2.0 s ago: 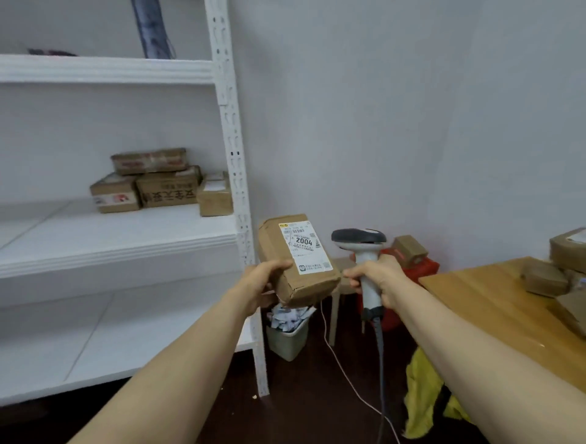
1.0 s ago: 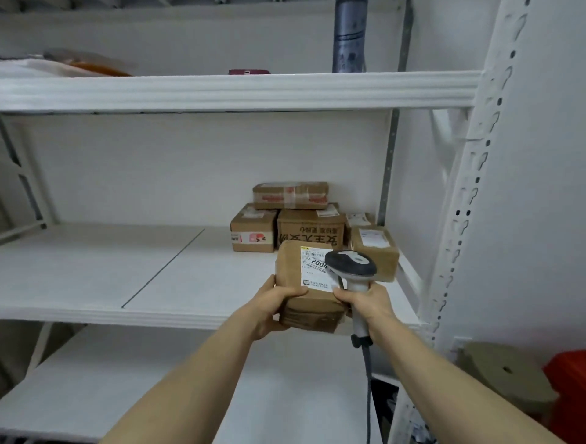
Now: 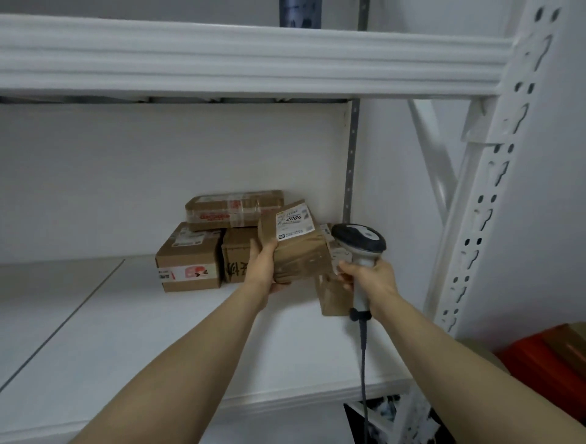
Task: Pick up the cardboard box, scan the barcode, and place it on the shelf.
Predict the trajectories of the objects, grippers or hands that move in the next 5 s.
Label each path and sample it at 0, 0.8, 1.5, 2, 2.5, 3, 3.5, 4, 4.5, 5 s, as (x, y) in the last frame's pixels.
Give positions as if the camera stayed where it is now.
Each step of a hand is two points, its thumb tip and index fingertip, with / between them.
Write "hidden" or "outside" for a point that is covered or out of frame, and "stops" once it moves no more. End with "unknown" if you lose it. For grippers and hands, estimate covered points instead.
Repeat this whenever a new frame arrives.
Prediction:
handheld barcode scanner: (361, 253) (370, 220) (363, 219) (371, 226) (372, 230) (369, 227) (369, 242) (352, 306) outside hidden
small cardboard box with 2004 label: (295, 241) (328, 221) (325, 216) (326, 217) stops
left hand: (275, 237)/(261, 235) (335, 236)/(321, 210) (327, 221)/(320, 204) (319, 226)/(313, 207) (346, 259)/(324, 242) (336, 256)/(317, 244) (334, 255)/(313, 249) (320, 310)/(300, 299) outside unknown
right hand: (338, 264)/(347, 260) (352, 225)/(359, 226) (345, 225)/(351, 226) (352, 231)/(359, 233) (354, 237)/(362, 243) (351, 233)/(361, 237) (354, 253)/(358, 255) (337, 328)/(348, 331) outside unknown

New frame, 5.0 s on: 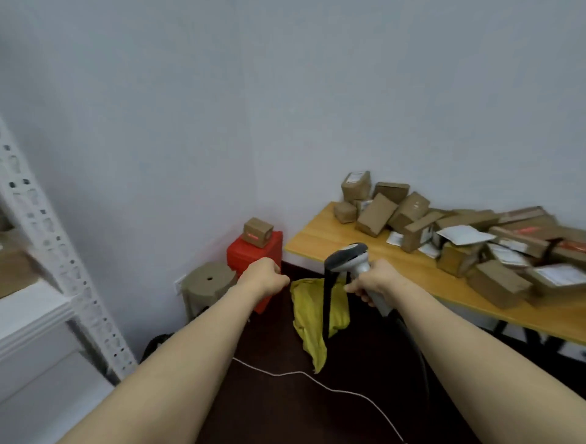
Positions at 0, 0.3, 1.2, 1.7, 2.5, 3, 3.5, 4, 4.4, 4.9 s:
handheld barcode scanner: (353, 265) (475, 242) (470, 209) (455, 213) (427, 201) (362, 196) (310, 206) (291, 212) (277, 216) (258, 223)
flat cardboard box with 060 label: (421, 231) (421, 231) (421, 231) (425, 228) (389, 225) (317, 233) (246, 249) (215, 267) (200, 275) (173, 293)
left hand: (286, 281)/(275, 284) (400, 254)/(387, 251) (423, 226)/(415, 221) (419, 230)/(413, 226) (394, 237)/(383, 223) (327, 230)/(310, 229) (257, 248)/(234, 250) (225, 267)/(208, 265) (208, 274)/(191, 273) (181, 290)/(164, 291)
right hand: (347, 292)/(356, 286) (463, 263)/(473, 260) (458, 217)/(463, 215) (447, 219)/(451, 219) (414, 205)/(416, 205) (353, 209)/(356, 206) (302, 230)/(311, 226) (283, 235)/(294, 231) (268, 240)/(279, 235) (250, 249)/(263, 244)

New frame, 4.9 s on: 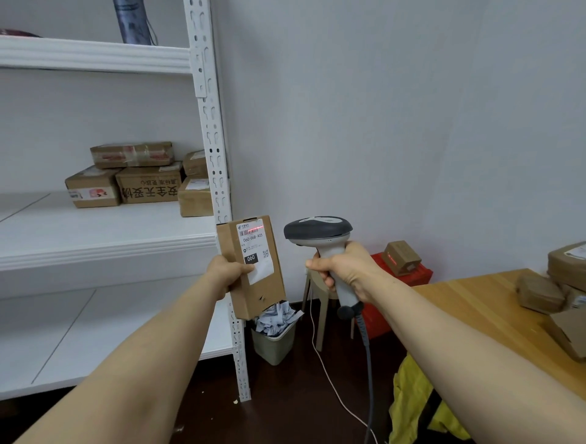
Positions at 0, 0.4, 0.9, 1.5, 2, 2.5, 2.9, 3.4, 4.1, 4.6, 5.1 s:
handheld barcode scanner: (325, 243) (306, 243) (284, 245) (270, 258) (188, 243) (145, 224) (157, 209) (168, 202) (173, 204) (224, 236) (441, 331)
flat cardboard box with 060 label: (251, 266) (229, 270) (209, 276) (191, 294) (96, 268) (71, 240) (115, 216) (143, 204) (144, 198) (134, 199) hidden
left hand: (253, 267)/(243, 260) (232, 271)/(222, 265) (213, 278)/(207, 270) (181, 288)/(178, 293) (85, 265)/(91, 265) (57, 231)/(61, 239) (115, 220)/(122, 215) (144, 207)/(145, 202) (144, 215)/(143, 197) (203, 233)/(216, 219) (366, 293)/(386, 274)
right hand: (305, 265)/(317, 266) (287, 266)/(298, 266) (266, 269)/(281, 269) (251, 291)/(258, 280) (168, 266)/(178, 257) (124, 238)/(136, 234) (142, 222)/(150, 218) (157, 212)/(164, 209) (161, 213)/(168, 212) (212, 248)/(216, 245) (410, 333)/(426, 339)

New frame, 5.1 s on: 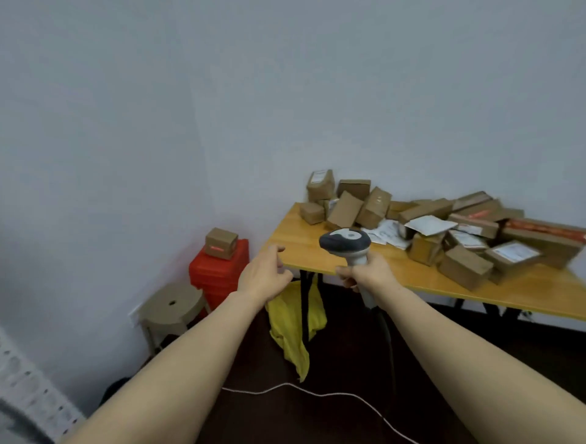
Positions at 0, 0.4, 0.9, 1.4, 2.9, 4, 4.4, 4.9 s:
handheld barcode scanner: (350, 252) (416, 229) (403, 196) (403, 189) (379, 208) (360, 208) (329, 208) (333, 213)
taped cardboard box with diamond sticker: (374, 208) (374, 208) (374, 208) (376, 207) (360, 241) (314, 231) (277, 228) (287, 253)
left hand: (285, 269)/(284, 245) (352, 239)/(346, 221) (353, 205)/(350, 194) (370, 201)/(366, 197) (368, 215)/(351, 221) (329, 216)/(319, 224) (299, 222)/(290, 227) (281, 246)/(234, 224)
right hand: (334, 269)/(345, 263) (400, 240)/(407, 237) (389, 202)/(394, 206) (391, 194)/(393, 194) (368, 214)/(369, 213) (349, 219)/(351, 214) (317, 214)/(310, 219) (317, 233)/(319, 228)

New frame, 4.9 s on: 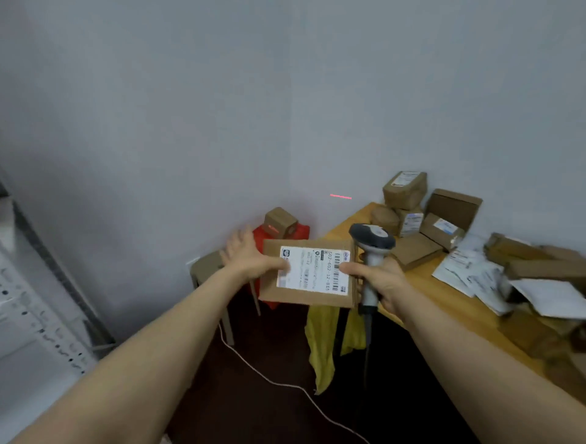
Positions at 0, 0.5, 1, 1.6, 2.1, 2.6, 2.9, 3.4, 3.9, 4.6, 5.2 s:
handheld barcode scanner: (372, 248) (498, 247) (556, 253) (538, 236) (519, 232) (491, 231) (471, 229) (448, 233) (344, 283) outside outside
taped cardboard box with diamond sticker: (309, 273) (392, 290) (451, 235) (429, 222) (416, 221) (378, 221) (367, 221) (363, 228) (259, 301) hidden outside
left hand: (287, 268)/(246, 224) (390, 291)/(381, 256) (449, 236)/(426, 224) (429, 226)/(411, 214) (417, 222)/(400, 215) (385, 226)/(367, 220) (373, 225)/(359, 222) (358, 226)/(348, 235) (261, 273)/(271, 283) unknown
right hand: (337, 269)/(347, 261) (460, 250)/(469, 247) (508, 272)/(526, 274) (493, 254)/(512, 260) (478, 251)/(495, 255) (456, 251)/(473, 254) (440, 249)/(455, 251) (408, 252)/(428, 247) (301, 306)/(320, 291) outside outside

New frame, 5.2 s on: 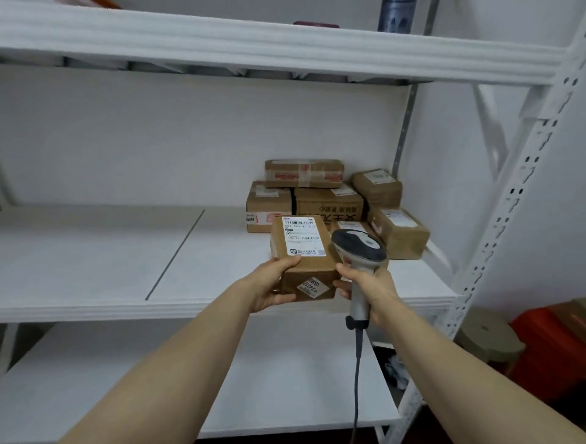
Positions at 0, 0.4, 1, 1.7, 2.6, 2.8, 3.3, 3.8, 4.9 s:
handheld barcode scanner: (360, 258) (354, 234) (363, 233) outside hidden hidden hidden hidden hidden
taped cardboard box with diamond sticker: (303, 257) (323, 231) (326, 224) (339, 247) hidden hidden hidden hidden hidden
left hand: (302, 257)/(298, 262) (314, 231)/(314, 240) (311, 228)/(305, 239) (527, 361)/(501, 361) unknown
right hand: (334, 265)/(344, 262) (336, 240)/(342, 241) (344, 238)/(350, 242) outside unknown

